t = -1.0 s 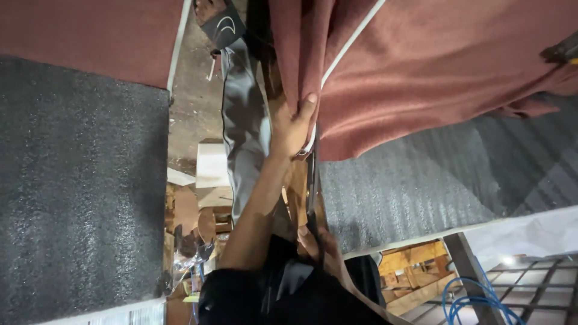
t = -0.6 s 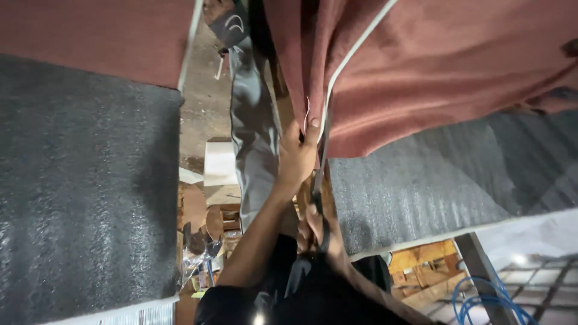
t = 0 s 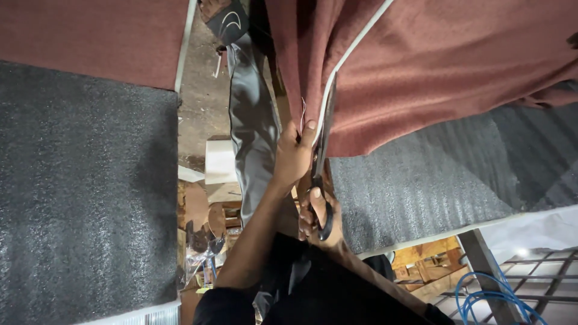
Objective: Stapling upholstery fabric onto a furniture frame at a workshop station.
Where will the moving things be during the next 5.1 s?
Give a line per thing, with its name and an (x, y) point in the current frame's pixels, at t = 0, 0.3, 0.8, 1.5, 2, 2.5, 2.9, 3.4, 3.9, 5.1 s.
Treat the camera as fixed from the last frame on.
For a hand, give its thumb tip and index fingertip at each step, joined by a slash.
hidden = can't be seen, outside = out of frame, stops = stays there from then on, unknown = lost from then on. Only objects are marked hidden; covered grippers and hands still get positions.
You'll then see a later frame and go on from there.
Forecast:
black-handled tailor's scissors: (321, 162) (320, 158) (325, 186) (514, 22) stops
dusty-red upholstery fabric with white piping: (411, 72) (414, 72) (409, 64) (426, 59) (449, 43) (447, 37) (453, 26) (461, 33) (470, 26) (488, 55)
left hand: (313, 123)/(306, 133) (311, 121)/(308, 127) (302, 110)/(296, 106) (312, 91)/(313, 91) (311, 78)/(309, 83) (308, 80)/(312, 83) (308, 80)/(312, 88) (306, 79)/(304, 89) (308, 87)/(302, 90) (355, 115)/(352, 101)
right hand: (317, 191)/(306, 204) (313, 188)/(308, 211) (346, 222)/(326, 232) (346, 123)/(357, 95) (353, 81)/(366, 84) (342, 99)/(357, 84) (328, 102)/(340, 89) (323, 95)/(340, 91) (344, 121)/(351, 94) (372, 125)/(389, 104)

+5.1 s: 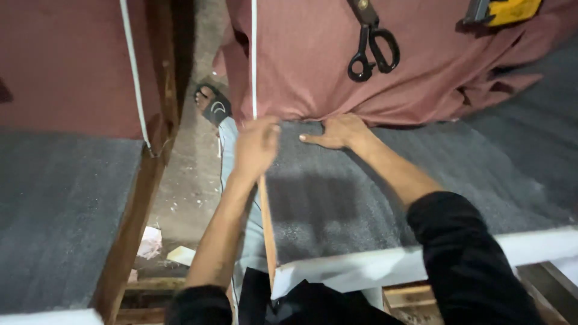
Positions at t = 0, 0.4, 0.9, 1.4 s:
dusty-red upholstery fabric with white piping: (379, 59) (391, 48) (407, 40) (406, 33)
yellow pneumatic staple gun: (504, 11) (504, 11) outside (469, 6)
left hand: (276, 131)/(273, 121) (323, 132)/(304, 117) (302, 119)/(297, 113) (231, 196)/(234, 192)
right hand: (302, 140)/(326, 126) (324, 134)/(330, 127) outside (476, 35)/(476, 10)

